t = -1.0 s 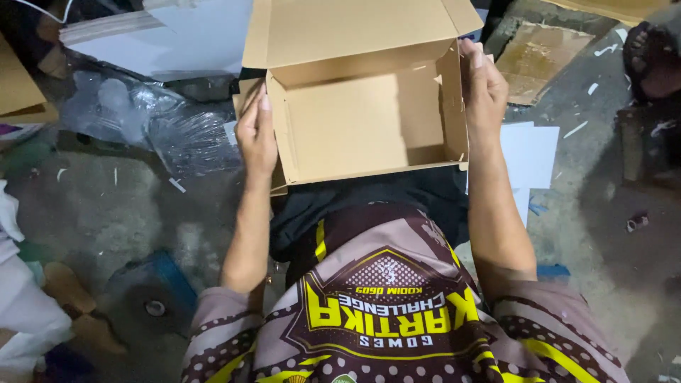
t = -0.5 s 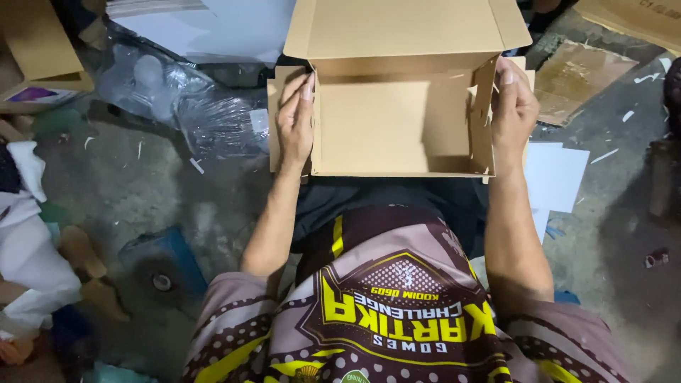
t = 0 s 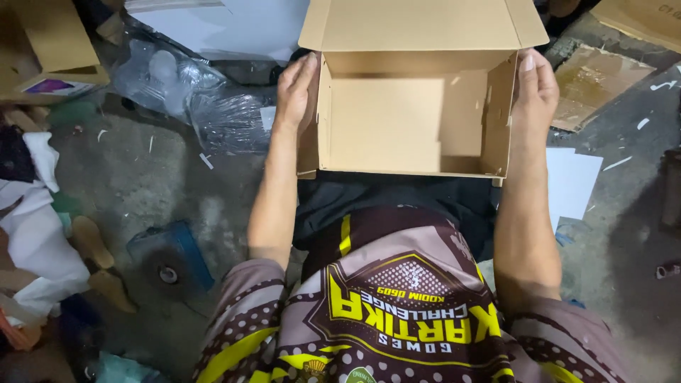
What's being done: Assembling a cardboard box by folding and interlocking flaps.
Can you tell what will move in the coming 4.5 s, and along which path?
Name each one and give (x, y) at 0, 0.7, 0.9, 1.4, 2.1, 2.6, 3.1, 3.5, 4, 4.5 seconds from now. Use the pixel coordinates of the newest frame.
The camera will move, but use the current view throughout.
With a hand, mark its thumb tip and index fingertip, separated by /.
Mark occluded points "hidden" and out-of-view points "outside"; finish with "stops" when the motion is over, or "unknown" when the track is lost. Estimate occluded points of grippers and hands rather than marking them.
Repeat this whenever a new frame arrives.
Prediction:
brown cardboard box with open lid: (413, 101) (413, 104) (413, 107) (413, 119) (407, 110) (408, 111) (408, 109) (407, 104) (410, 103) (428, 104)
left hand: (313, 60)/(320, 56) (317, 57)/(321, 58) (318, 76)/(318, 71) (313, 175)/(314, 165) (327, 170)/(320, 164) (328, 172)/(323, 167) (322, 164)/(318, 167) (323, 164)/(317, 156) (324, 161)/(318, 150) (337, 139)/(335, 130)
right hand: (527, 58)/(519, 50) (517, 57)/(513, 63) (513, 81)/(506, 80) (520, 175)/(502, 176) (493, 177)/(504, 170) (495, 177)/(501, 171) (499, 172)/(499, 178) (551, 109)/(553, 104) (532, 55)/(515, 60) (530, 74)/(531, 78)

